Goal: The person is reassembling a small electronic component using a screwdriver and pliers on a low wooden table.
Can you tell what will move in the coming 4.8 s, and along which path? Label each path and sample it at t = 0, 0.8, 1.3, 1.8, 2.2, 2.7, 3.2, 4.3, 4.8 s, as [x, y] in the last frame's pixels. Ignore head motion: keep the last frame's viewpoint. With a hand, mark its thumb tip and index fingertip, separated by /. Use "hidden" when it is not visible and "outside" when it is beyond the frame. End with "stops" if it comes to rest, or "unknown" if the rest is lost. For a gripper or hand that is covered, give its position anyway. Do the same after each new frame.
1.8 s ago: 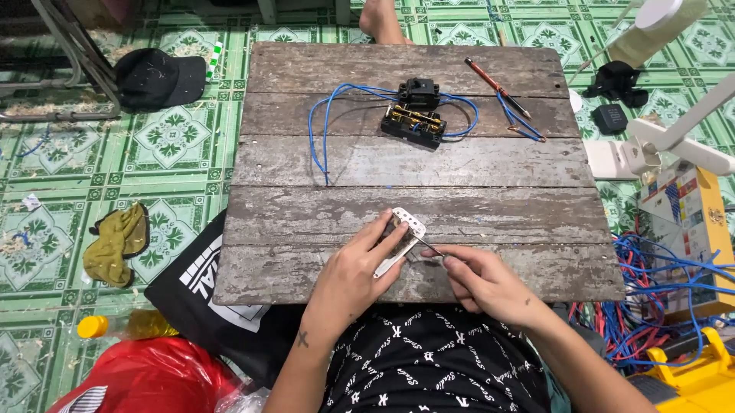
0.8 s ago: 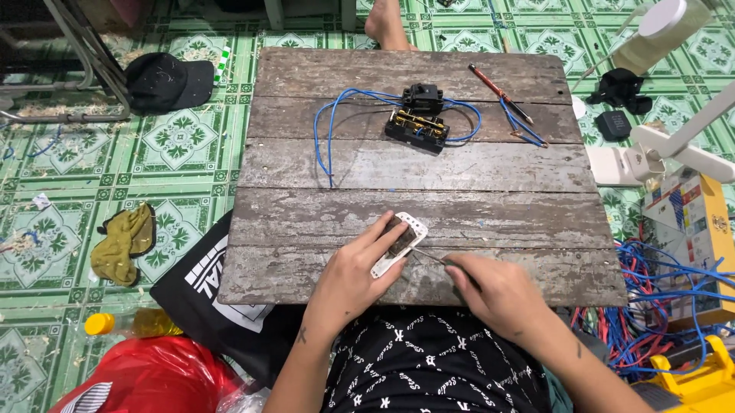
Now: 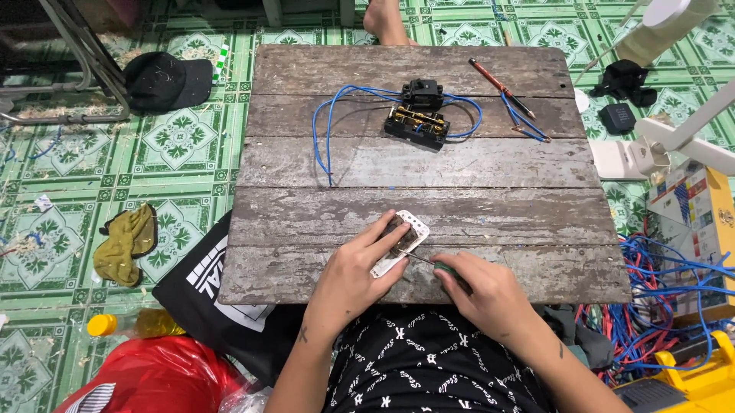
green-handled screwdriver: [442, 267] [432, 265] [441, 265] [430, 223] [414, 217] [406, 216] [417, 215] [424, 219] [429, 220]
left hand: [402, 265]/[404, 225] [405, 259]/[408, 222] [403, 262]/[401, 212] [406, 261]/[398, 212] [404, 258]/[395, 210] [403, 252]/[394, 210] [402, 253]/[394, 208] [406, 248]/[399, 208] [409, 246]/[400, 206]
right hand: [439, 276]/[436, 260] [436, 282]/[426, 257] [429, 272]/[439, 253] [405, 236]/[418, 216] [392, 231]/[405, 198] [405, 226]/[397, 193] [428, 222]/[414, 196] [425, 217]/[434, 204] [433, 213]/[446, 202]

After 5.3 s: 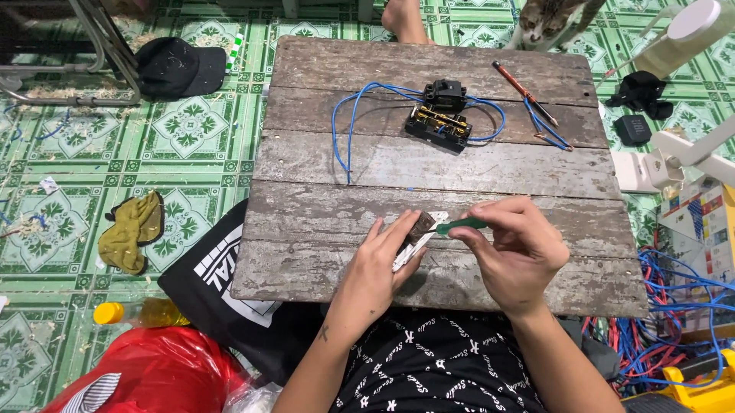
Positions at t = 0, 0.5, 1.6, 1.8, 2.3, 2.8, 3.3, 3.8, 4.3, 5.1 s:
right hand: [456, 223]/[473, 212] [448, 221]/[455, 205] [433, 230]/[446, 208] [444, 230]/[458, 203] [453, 223]/[470, 200] [444, 229]/[462, 212] [449, 231]/[463, 219] [449, 234]/[459, 224] [449, 232]/[462, 219] [457, 229]/[457, 214]

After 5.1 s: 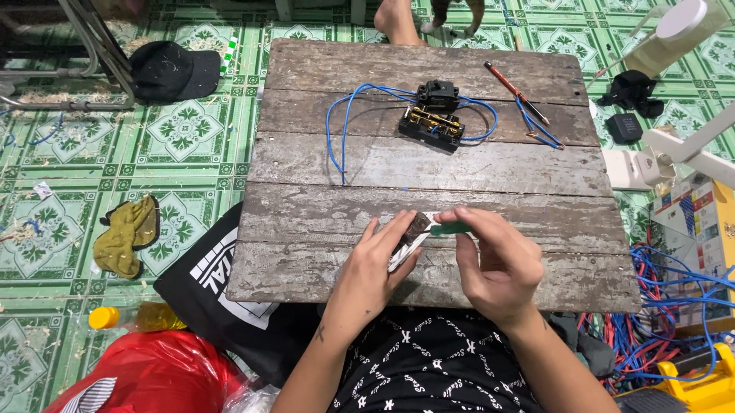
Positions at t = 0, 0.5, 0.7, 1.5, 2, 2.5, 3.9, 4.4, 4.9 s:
white electrical socket plate with brown body: [415, 234] [415, 233] [415, 233] [435, 246] [492, 231] [509, 232] [498, 233] [503, 224] [465, 256]
green-handled screwdriver: [447, 228] [446, 230] [444, 232] [501, 241] hidden hidden hidden hidden hidden
left hand: [422, 250]/[417, 210] [421, 250]/[416, 210] [422, 250]/[417, 210] [434, 265]/[434, 224] [476, 237]/[482, 217] [497, 230]/[494, 226] [479, 230]/[487, 206] [426, 212]/[421, 188] [432, 276]/[467, 237]
right hand: [453, 226]/[452, 211] [457, 234]/[455, 216] [450, 233]/[458, 218] [463, 247]/[461, 203] [513, 233]/[493, 216] [521, 238]/[511, 224] [501, 250]/[503, 221] [512, 231]/[519, 217] [509, 276]/[508, 232]

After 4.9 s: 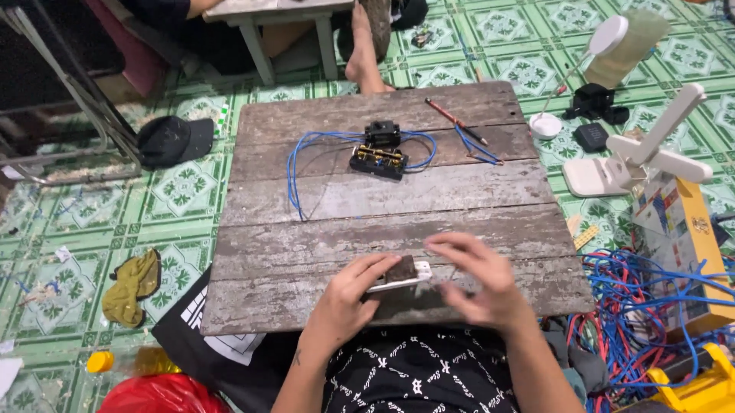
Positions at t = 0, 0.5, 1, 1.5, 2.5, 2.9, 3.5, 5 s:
green-handled screwdriver: hidden [458, 278] [455, 276] [457, 276] [453, 287] [442, 283] stops
right hand: [441, 288]/[428, 247] [457, 279]/[467, 279] [443, 279]/[461, 272] [439, 272]/[457, 274] [429, 283]/[446, 286] [425, 291]/[437, 275] [428, 290]/[443, 273] [430, 293]/[434, 279]

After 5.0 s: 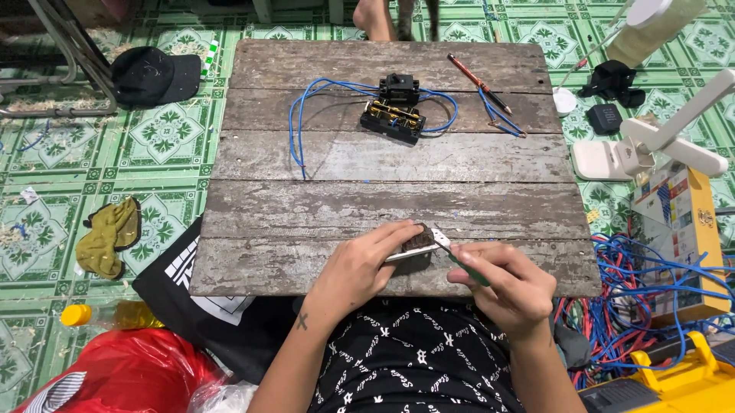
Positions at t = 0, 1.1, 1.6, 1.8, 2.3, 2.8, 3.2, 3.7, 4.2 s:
right hand: [451, 270]/[460, 257] [470, 260]/[475, 239] [450, 267]/[472, 249] [452, 264]/[472, 250] [461, 262]/[482, 243] [465, 256]/[482, 239] [462, 258]/[478, 242] [471, 256]/[489, 238] [469, 259]/[488, 242]

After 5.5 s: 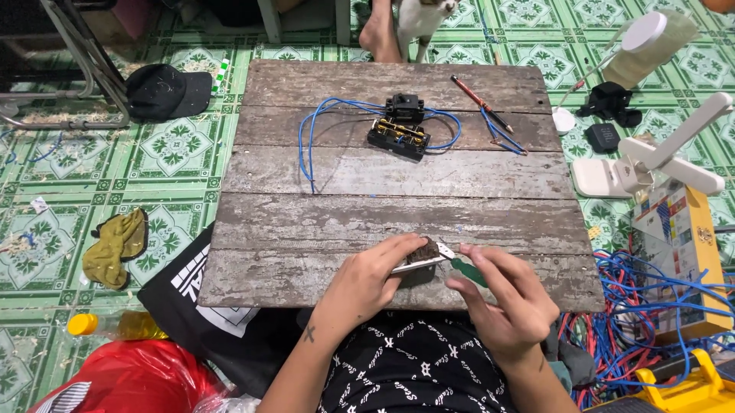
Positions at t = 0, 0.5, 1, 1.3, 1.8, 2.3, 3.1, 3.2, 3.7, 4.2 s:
white electrical socket plate with brown body: [424, 255] [423, 254] [421, 254] [421, 256] [432, 262] [434, 269] [407, 262] stops
green-handled screwdriver: [462, 266] [461, 264] [475, 267] [475, 265] [488, 290] [479, 298] [467, 294] [467, 294] [464, 292] [463, 288]
left hand: [388, 277]/[422, 237] [387, 277]/[420, 238] [387, 276]/[419, 232] [405, 276]/[416, 239] [428, 283]/[431, 243] [446, 292]/[442, 237] [439, 287]/[416, 257] [438, 286]/[413, 255] [437, 283]/[412, 254] [436, 278]/[414, 255]
right hand: [447, 276]/[472, 256] [460, 268]/[477, 246] [482, 277]/[492, 264] [476, 274]/[489, 261] [498, 308]/[490, 281] [482, 310]/[478, 286] [469, 306]/[470, 288] [468, 304]/[467, 287] [464, 302]/[466, 285] [464, 299]/[459, 281]

